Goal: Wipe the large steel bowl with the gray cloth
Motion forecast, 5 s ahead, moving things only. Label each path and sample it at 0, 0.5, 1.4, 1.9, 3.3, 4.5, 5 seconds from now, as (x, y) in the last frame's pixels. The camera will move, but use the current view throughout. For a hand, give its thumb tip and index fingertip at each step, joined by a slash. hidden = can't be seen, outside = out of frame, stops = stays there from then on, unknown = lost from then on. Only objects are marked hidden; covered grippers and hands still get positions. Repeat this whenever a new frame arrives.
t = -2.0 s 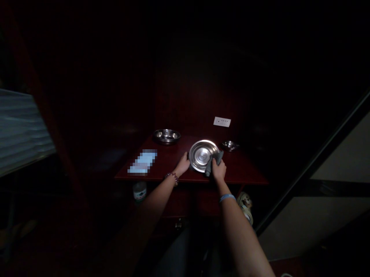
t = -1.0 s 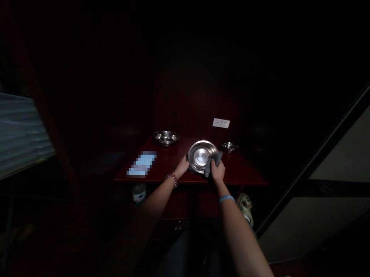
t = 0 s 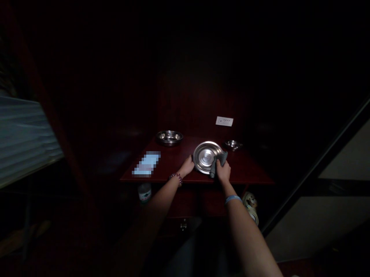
left hand: (197, 160)/(198, 156) (197, 159)/(197, 159) (196, 158)/(196, 158) (192, 152)/(194, 156) (198, 155)/(196, 160) (196, 156)/(196, 158) (195, 156)/(195, 158)

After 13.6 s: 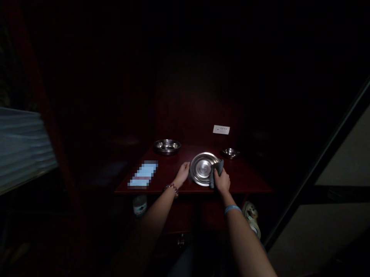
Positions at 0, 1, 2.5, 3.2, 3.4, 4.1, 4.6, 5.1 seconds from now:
gray cloth: (216, 171) (216, 171) (216, 170) (217, 167) (213, 164) (210, 166) stops
left hand: (191, 163)/(192, 166) (192, 160)/(193, 166) (198, 168)/(197, 163) (194, 166)/(194, 159) (195, 165)/(194, 158) (195, 163)/(196, 161) (195, 163)/(197, 161) (196, 163)/(199, 163)
right hand: (216, 170)/(219, 169) (216, 170)/(219, 169) (216, 170)/(219, 168) (220, 166)/(222, 162) (213, 166)/(216, 158) (203, 175)/(204, 165) (199, 176)/(197, 167) (204, 173)/(205, 163)

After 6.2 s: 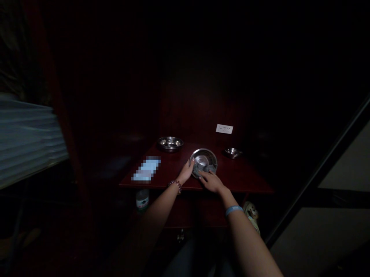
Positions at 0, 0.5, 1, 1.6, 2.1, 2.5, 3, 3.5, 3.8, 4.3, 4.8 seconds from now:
gray cloth: (204, 170) (207, 164) (206, 164) (212, 168) (210, 161) (212, 161) (214, 168) stops
left hand: (194, 159)/(196, 157) (196, 160)/(199, 160) (197, 159)/(199, 160) (194, 158)/(198, 158) (190, 157)/(195, 157) (193, 157)/(197, 157) (195, 157)/(198, 156) (202, 166)/(202, 160) (201, 169)/(202, 163) (198, 162)/(200, 160) (203, 169)/(202, 161)
right hand: (199, 178)/(197, 172) (201, 175)/(199, 166) (198, 175)/(198, 168) (207, 171)/(208, 168) (208, 168)/(214, 159) (213, 165)/(220, 158) (211, 168)/(210, 171) unknown

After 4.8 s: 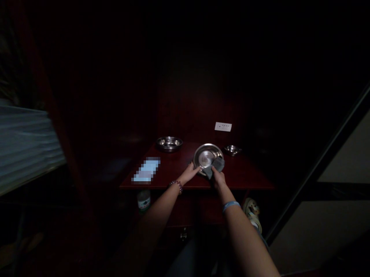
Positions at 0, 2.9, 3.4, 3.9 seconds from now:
left hand: (203, 167)/(202, 160) (197, 162)/(196, 161) (200, 163)/(200, 158) unknown

